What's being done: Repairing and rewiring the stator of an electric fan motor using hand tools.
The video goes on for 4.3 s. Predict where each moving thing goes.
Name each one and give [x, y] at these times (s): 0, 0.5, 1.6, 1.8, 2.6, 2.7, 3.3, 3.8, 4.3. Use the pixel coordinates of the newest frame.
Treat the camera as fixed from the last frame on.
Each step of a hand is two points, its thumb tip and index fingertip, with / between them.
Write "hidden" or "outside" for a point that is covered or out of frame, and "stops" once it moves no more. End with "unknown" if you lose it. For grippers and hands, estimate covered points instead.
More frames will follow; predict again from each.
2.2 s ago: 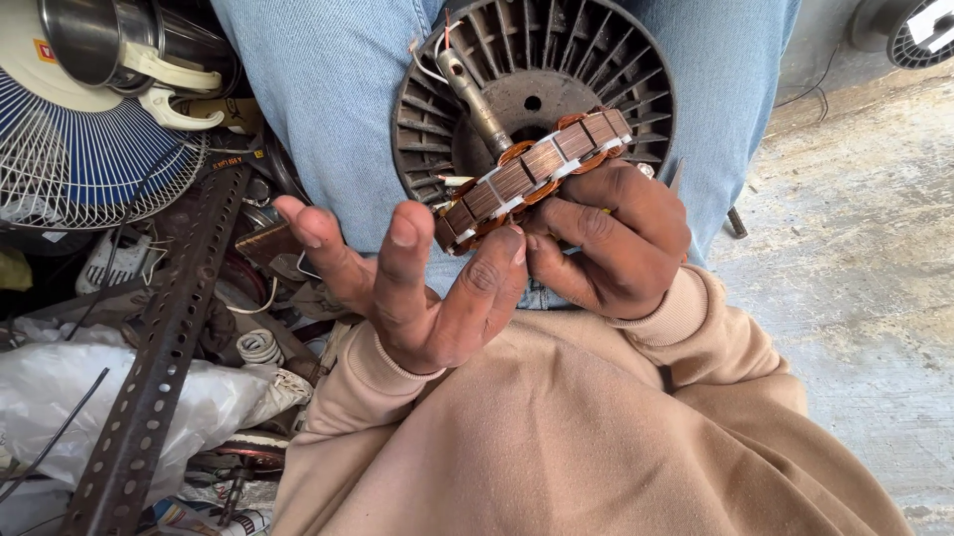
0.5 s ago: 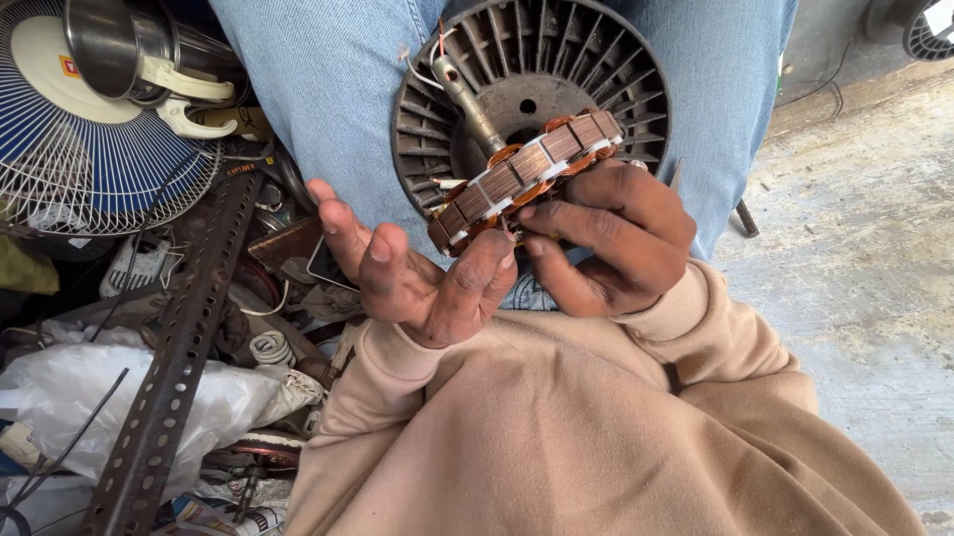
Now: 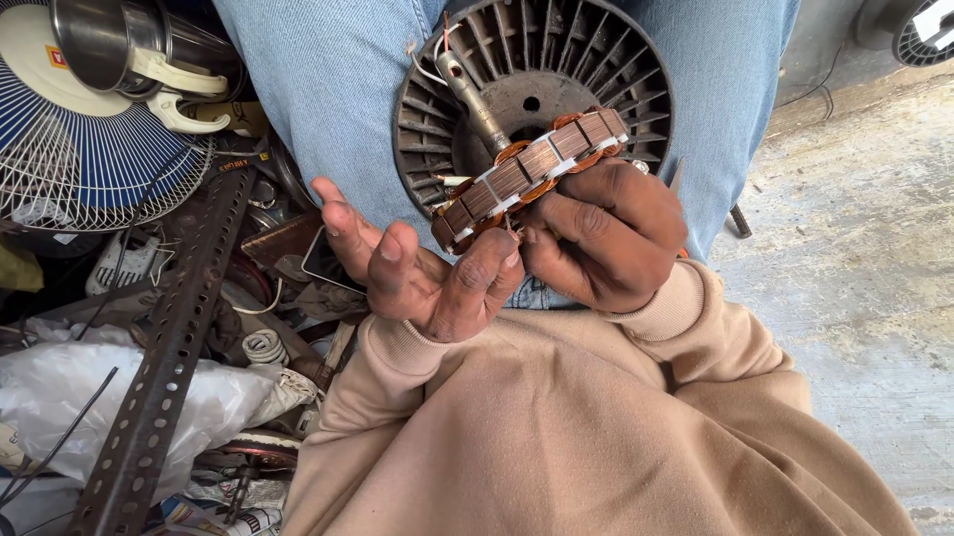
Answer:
fan motor stator with copper coils and steel shaft: [531, 176] [527, 178] [523, 182] [521, 179] [499, 185] [499, 181] [497, 188] [490, 192] [485, 193]
left hand: [514, 260]/[512, 237] [513, 259]/[507, 233] [519, 259]/[492, 228] [505, 244]/[496, 227] [462, 285]/[450, 265] [462, 276]/[447, 258] [494, 247]/[482, 230] [484, 241]/[484, 230] [471, 234]/[478, 229]
right hand: [518, 226]/[535, 206] [519, 243]/[530, 220] [520, 243]/[530, 213] [517, 241]/[527, 213] [519, 231]/[538, 219] [517, 230]/[530, 214] [502, 232]/[513, 212] [506, 227]/[511, 218] [501, 226]/[503, 220]

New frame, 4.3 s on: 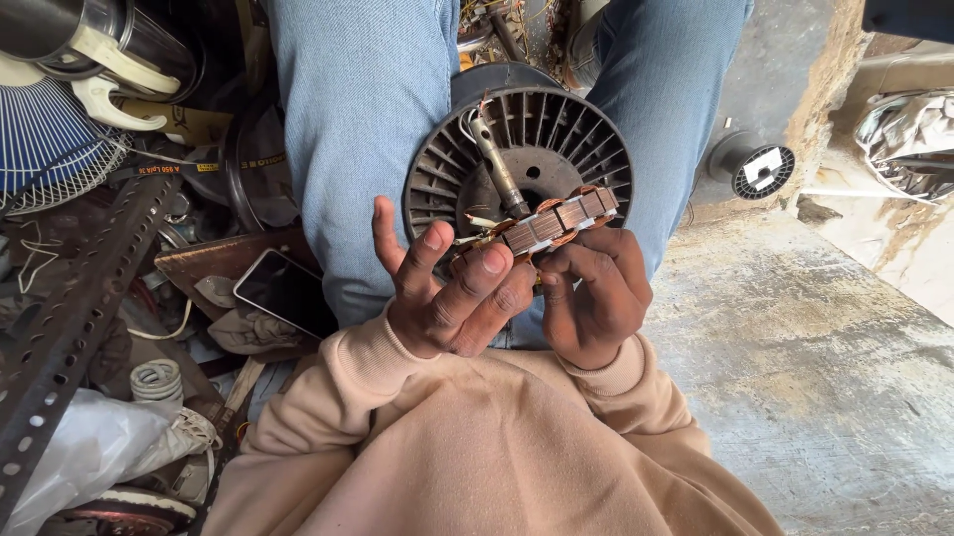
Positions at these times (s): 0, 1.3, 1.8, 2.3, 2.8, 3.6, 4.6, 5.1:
fan motor stator with copper coils and steel shaft: [537, 229] [514, 246] [533, 244] [537, 240] [540, 239] [542, 234] [539, 259] [528, 264]
left hand: [515, 263]/[523, 260] [519, 271]/[535, 264] [516, 280]/[512, 278] [524, 274]/[524, 268] [524, 283]/[533, 274] [524, 275]/[530, 267] [525, 281]/[521, 278] [524, 295]/[519, 287]
right hand: [547, 258]/[554, 253] [540, 272]/[546, 267] [548, 286]/[558, 268] [547, 279]/[556, 266] [540, 274]/[554, 261] [543, 275]/[552, 253] [545, 305]/[553, 296] [538, 309]/[547, 297]

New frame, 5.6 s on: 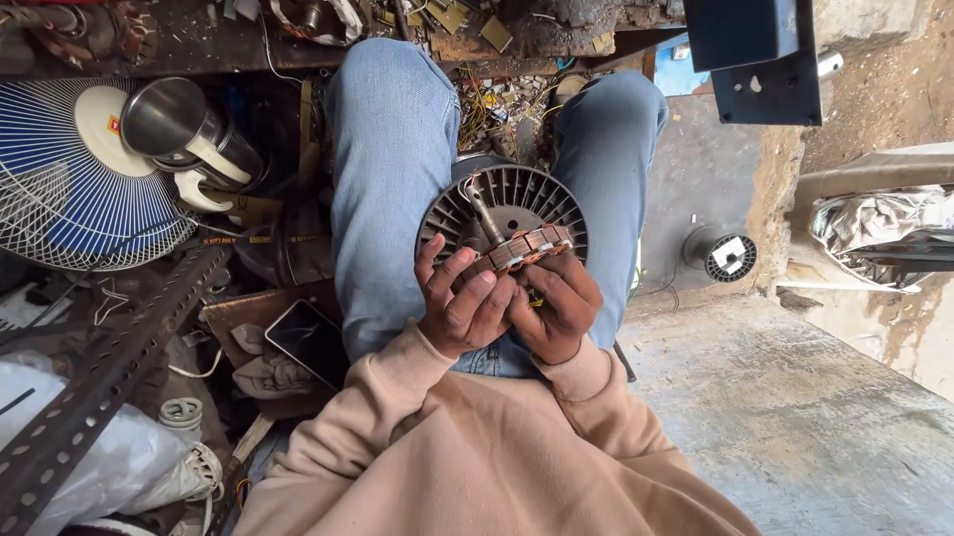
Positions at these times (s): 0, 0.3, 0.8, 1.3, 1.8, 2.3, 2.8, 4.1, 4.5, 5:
fan motor stator with copper coils and steel shaft: [511, 253] [509, 251] [511, 251] [513, 258] [509, 241] [505, 235] [500, 233] stops
left hand: [518, 289]/[504, 280] [520, 291]/[503, 281] [518, 290]/[504, 278] [490, 291]/[494, 289] [301, 221]/[304, 220] [454, 271]/[448, 258] [485, 266]/[489, 261] stops
right hand: [515, 282]/[523, 270] [510, 281]/[521, 267] [515, 279]/[526, 266] [522, 272]/[529, 262] [520, 273]/[535, 256] [515, 262]/[524, 253] [497, 258]/[516, 244] [512, 254]/[520, 248] [501, 258]/[513, 247] [499, 252]/[509, 238]

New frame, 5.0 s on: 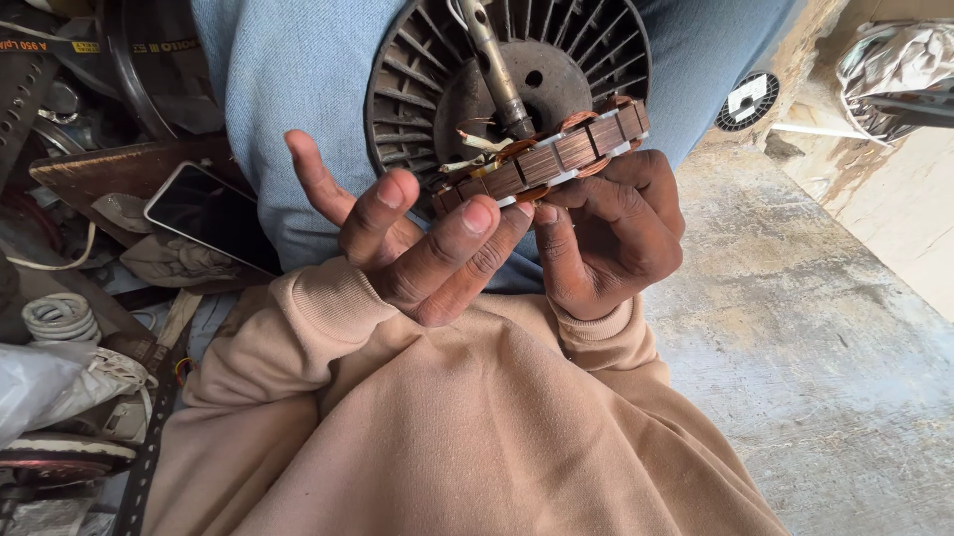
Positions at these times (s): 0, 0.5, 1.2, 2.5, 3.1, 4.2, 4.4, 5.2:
fan motor stator with copper coils and steel shaft: [538, 161] [540, 168] [537, 167] [544, 163] [546, 155] [562, 155] stops
left hand: [519, 206]/[519, 203] [515, 227]/[527, 215] [511, 231]/[522, 211] [523, 211]/[533, 209] [533, 205]/[541, 198] [558, 219]/[576, 240] [567, 246]/[586, 241] [573, 272]/[572, 269]
right hand: [543, 198]/[562, 175] [544, 209]/[564, 193] [543, 206]/[559, 191] [549, 208]/[567, 182] [557, 196]/[568, 180] [582, 208]/[588, 197] [584, 213]/[587, 205] [594, 256]/[606, 238]

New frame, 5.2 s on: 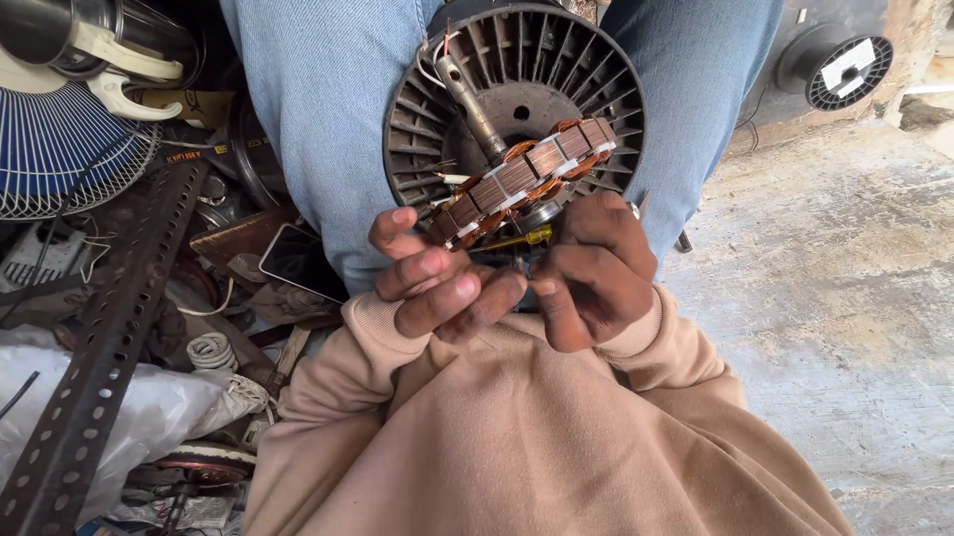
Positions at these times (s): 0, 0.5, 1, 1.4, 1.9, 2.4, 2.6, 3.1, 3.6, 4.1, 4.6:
fan motor stator with copper coils and steel shaft: [520, 182] [524, 195] [498, 226] [498, 226] [498, 226] [498, 226] [498, 226] [517, 192] [531, 209] [520, 190] [528, 195]
left hand: [522, 287]/[513, 285] [170, 219]/[178, 218] [123, 237]/[115, 220] [184, 277]/[134, 272] [142, 334]/[75, 329] outside [226, 349]/[134, 306] [460, 302]/[438, 174] [455, 298]/[450, 157] [448, 288]/[445, 138] [424, 261]/[416, 187]
right hand: [539, 271]/[550, 254] [507, 238]/[525, 221] [553, 280]/[568, 276] [537, 326]/[556, 321] [586, 341]/[603, 346] [597, 339]/[614, 340] [547, 332]/[573, 328] [510, 255]/[564, 218] [518, 253]/[539, 249] [532, 249]/[549, 249] [523, 245]/[538, 249]

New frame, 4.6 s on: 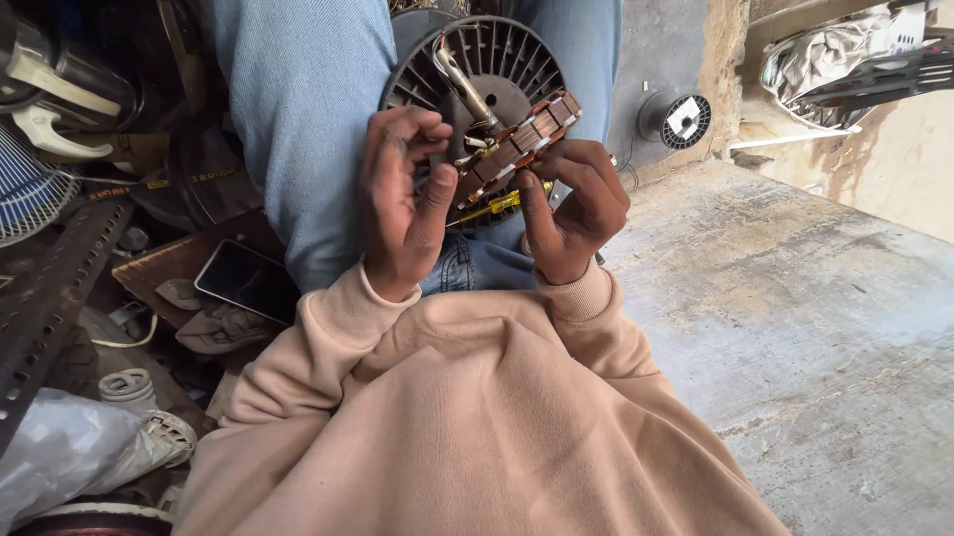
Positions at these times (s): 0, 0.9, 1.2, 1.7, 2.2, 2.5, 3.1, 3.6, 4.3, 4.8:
fan motor stator with copper coils and steel shaft: [516, 147] [489, 158] [488, 157] [482, 146] [486, 145] [487, 148] [488, 135] [484, 139] [516, 167] [504, 164]
left hand: [453, 169]/[439, 121] [439, 127]/[450, 120] [437, 118]/[448, 115] [439, 117]/[446, 119] [446, 117]/[456, 122] [442, 120]/[457, 122] [461, 191]/[445, 177] [457, 193]/[429, 165] [492, 229]/[438, 145] [488, 224]/[414, 135]
right hand: [522, 169]/[536, 165] [562, 159]/[547, 87] [560, 152]/[542, 85] [572, 149]/[535, 90] [570, 142]/[531, 94] [566, 145]/[532, 89] [556, 140]/[530, 86] [551, 140]/[526, 81] [562, 152]/[570, 96] [546, 163]/[565, 103]

